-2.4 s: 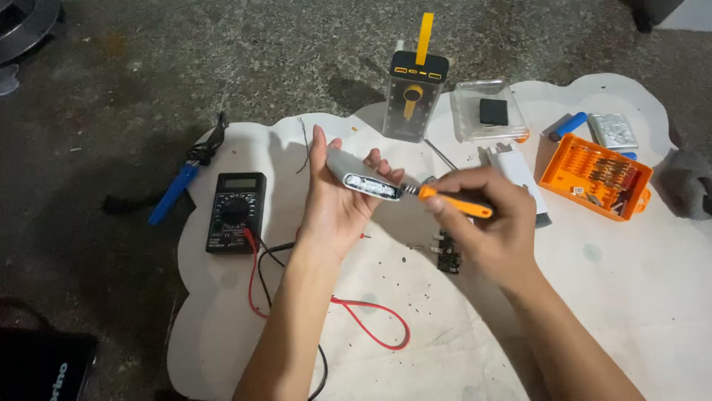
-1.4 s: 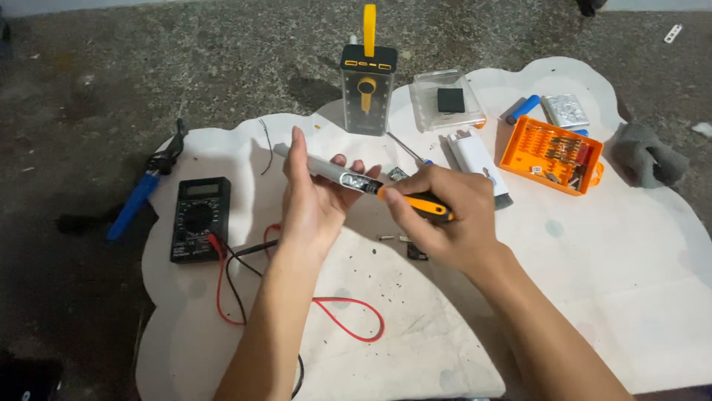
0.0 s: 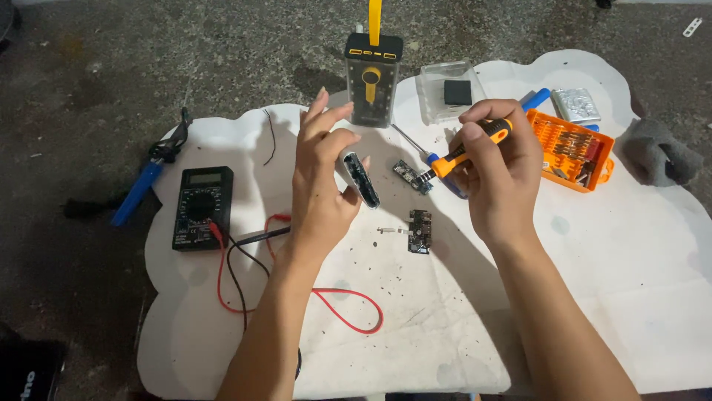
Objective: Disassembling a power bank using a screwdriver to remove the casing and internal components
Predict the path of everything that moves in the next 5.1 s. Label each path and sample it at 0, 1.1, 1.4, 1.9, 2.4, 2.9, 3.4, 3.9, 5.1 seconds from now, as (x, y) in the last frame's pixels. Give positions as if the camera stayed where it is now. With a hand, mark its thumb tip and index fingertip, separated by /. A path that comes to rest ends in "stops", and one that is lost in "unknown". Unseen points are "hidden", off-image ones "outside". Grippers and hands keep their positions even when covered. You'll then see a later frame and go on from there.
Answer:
silver power bank: (356, 178) (367, 182) (375, 190) (374, 198) (373, 204) (369, 208) (369, 203) (357, 166) (342, 147)
orange and black screwdriver: (465, 151) (436, 183) (435, 187) (434, 194) (433, 208) (439, 213) (442, 209) (440, 151) (407, 220)
left hand: (370, 153)/(356, 137) (370, 166)/(393, 134) (373, 173)/(396, 160) (383, 181)/(403, 171) (388, 188)/(399, 189) (403, 199)/(403, 193) (404, 200)/(404, 190) (401, 180)/(379, 161) (289, 157)/(273, 119)
right hand: (468, 126)/(467, 119) (405, 182)/(401, 150) (398, 183)/(393, 157) (403, 198)/(398, 174) (400, 222)/(397, 196) (403, 224)/(397, 198) (404, 212)/(397, 186) (434, 156)/(439, 147) (381, 233)/(394, 226)

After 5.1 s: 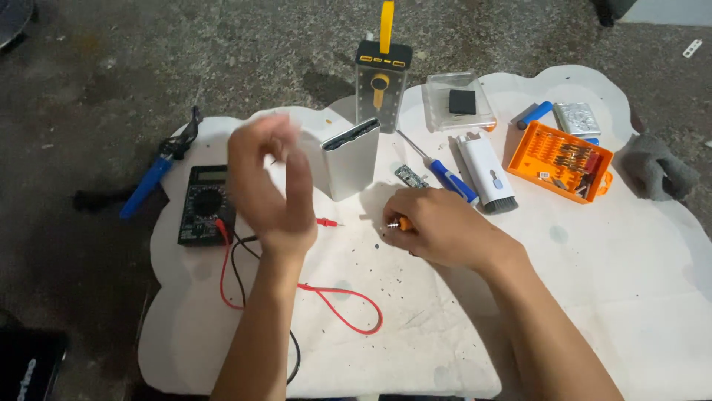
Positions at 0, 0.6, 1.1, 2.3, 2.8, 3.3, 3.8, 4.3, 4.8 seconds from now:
silver power bank: (352, 162) (352, 162) (352, 162) (352, 162) (392, 183) (392, 182) (392, 175) (390, 174) (382, 178)
orange and black screwdriver: (409, 224) (462, 185) (447, 183) (487, 132) (480, 140) (480, 156) (482, 160) (484, 142) (468, 150)
small metal screwdriver bit: (385, 228) (396, 200) (408, 166) (418, 150) (419, 155) (418, 154) (422, 154) (418, 150) (404, 182)
left hand: (301, 156)/(286, 119) (419, 178)/(424, 171) (395, 163)/(409, 158) (378, 162)/(346, 112) (407, 184)/(408, 154) (407, 185)/(402, 155) (406, 180)/(411, 148) (404, 176)/(407, 151) (410, 194)/(397, 150)
right hand: (384, 235)/(396, 229) (419, 182)/(424, 175) (426, 194)/(432, 173) (461, 148)/(482, 116) (465, 142)/(479, 130) (455, 164)/(476, 148) (456, 165)/(476, 154) (460, 148)/(480, 135) (448, 161)/(459, 145)

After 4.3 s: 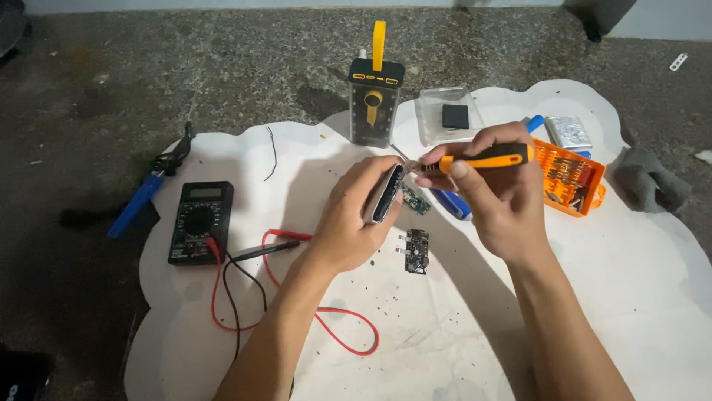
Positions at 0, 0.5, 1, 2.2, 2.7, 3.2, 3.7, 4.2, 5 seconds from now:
silver power bank: (384, 194) (377, 196) (361, 193) (356, 196) (344, 188) (346, 188) (352, 193) (352, 191) (364, 197)
orange and black screwdriver: (478, 160) (463, 169) (437, 199) (427, 201) (413, 209) (414, 209) (415, 201) (415, 196) (405, 230)
small metal screwdriver bit: (412, 169) (399, 202) (379, 223) (372, 222) (357, 212) hidden hidden hidden hidden
left hand: (399, 193)/(401, 168) (405, 211)/(391, 168) (394, 200)/(372, 162) (391, 198)/(368, 164) (354, 205)/(353, 160) (379, 211)/(357, 162) (378, 218)/(363, 165) (378, 210)/(365, 167) (353, 220)/(391, 167)
right hand: (454, 166)/(474, 153) (443, 180)/(453, 163) (416, 214)/(431, 194) (406, 213)/(417, 198) (387, 219)/(402, 204) (388, 210)/(411, 205) (388, 206)/(408, 204) (392, 199)/(403, 198) (385, 234)/(378, 225)

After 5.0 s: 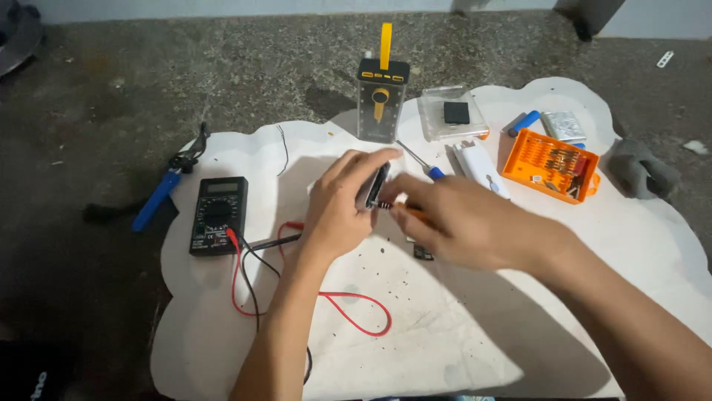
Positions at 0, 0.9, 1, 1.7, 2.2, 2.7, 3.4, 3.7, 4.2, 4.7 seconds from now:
silver power bank: (374, 185) (349, 172) (344, 170) (332, 163) (348, 174) (368, 192) (353, 181) (357, 181) (362, 180) (362, 173)
orange and black screwdriver: (414, 213) (382, 200) (377, 198) (397, 194) (400, 204) (401, 216) (404, 209) (404, 210) (399, 210) hidden
small metal screwdriver bit: hidden hidden hidden (379, 171) (379, 196) (380, 223) (368, 203) (369, 205) (369, 203) hidden
left hand: (363, 207)/(399, 155) (373, 165)/(381, 152) (368, 162)/(376, 149) (348, 146)/(350, 107) (372, 171)/(366, 134) (393, 201)/(396, 160) (358, 168)/(377, 138) (364, 166)/(381, 140) (382, 186)/(385, 144) (377, 175)/(385, 137)
right hand: (396, 216)/(388, 210) (363, 205)/(373, 215) (361, 202)/(369, 207) (364, 204)/(367, 187) (358, 206)/(360, 191) (373, 219)/(368, 211) (378, 207)/(365, 205) (375, 208)/(362, 207) (376, 209)/(366, 207) (379, 201)/(365, 200)

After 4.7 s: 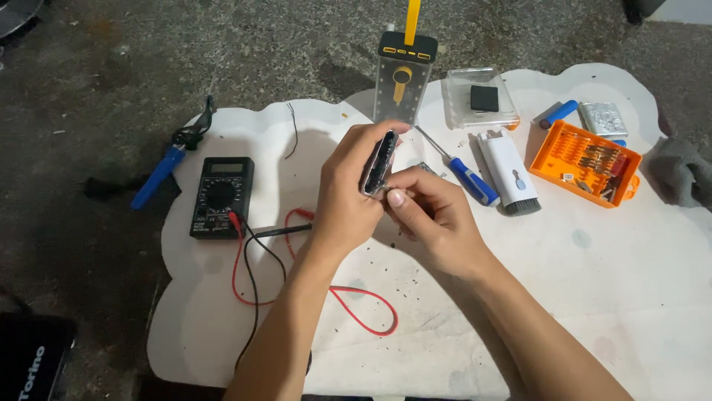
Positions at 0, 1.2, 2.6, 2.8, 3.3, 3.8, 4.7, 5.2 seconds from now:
silver power bank: (378, 164) (370, 168) (347, 162) (360, 170) (382, 182) (388, 185) (383, 185) (371, 168)
orange and black screwdriver: hidden (427, 196) (443, 195) (446, 193) (449, 192) (441, 194) (494, 174) (502, 173)
small metal screwdriver bit: hidden (418, 176) hidden hidden hidden hidden (507, 146) (516, 142)
left hand: (394, 166)/(407, 125) (378, 151)/(397, 130) (344, 137)/(374, 119) (360, 144)/(392, 126) (387, 169)/(416, 145) (384, 183)/(415, 148) (401, 172)/(420, 157) (382, 162)/(401, 141)
right hand: (394, 195)/(379, 194) (390, 193)/(390, 210) (394, 204)/(400, 192) (404, 188)/(404, 182) (411, 183)/(402, 180) (407, 191)/(408, 189) (445, 171)/(444, 167) (446, 172)/(446, 159)

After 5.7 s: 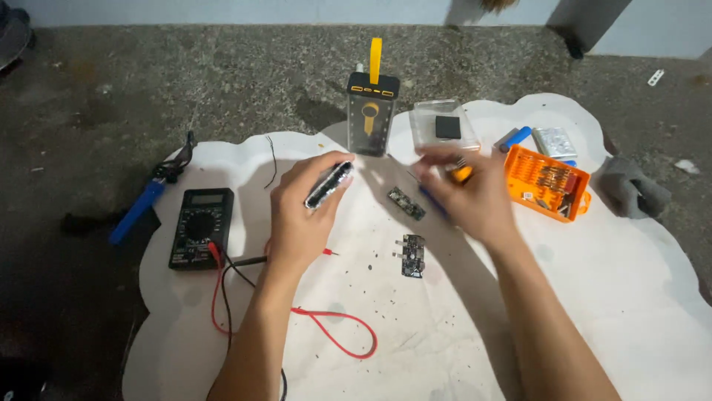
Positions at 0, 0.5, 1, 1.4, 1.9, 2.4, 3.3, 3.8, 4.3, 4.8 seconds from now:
silver power bank: (327, 185) (346, 194) (316, 180) (317, 181) (313, 176) (320, 180) (357, 190) (341, 193) (327, 189) (340, 197)
orange and black screwdriver: (461, 173) (415, 216) (403, 228) (407, 224) (402, 228) (405, 224) (413, 217) (419, 219) (409, 221) (406, 219)
small metal screwdriver bit: (425, 183) (379, 200) (364, 215) (366, 212) (365, 216) (368, 210) (373, 198) (378, 207) hidden hidden
left hand: (349, 175)/(352, 158) (357, 182)/(377, 170) (326, 207)/(368, 163) (326, 198)/(371, 167) (333, 212)/(374, 181) (339, 215)/(379, 186) (359, 195)/(371, 164) (342, 215)/(378, 171) (350, 205)/(384, 177) (349, 221)/(380, 173)
right hand: (417, 174)/(418, 150) (391, 215)/(394, 199) (376, 222)/(370, 213) (379, 219)/(372, 212) (380, 224)/(371, 218) (374, 224)/(365, 217) (381, 209)/(382, 206) (392, 215)/(389, 210) (386, 218)/(385, 210) (383, 211)/(382, 209)

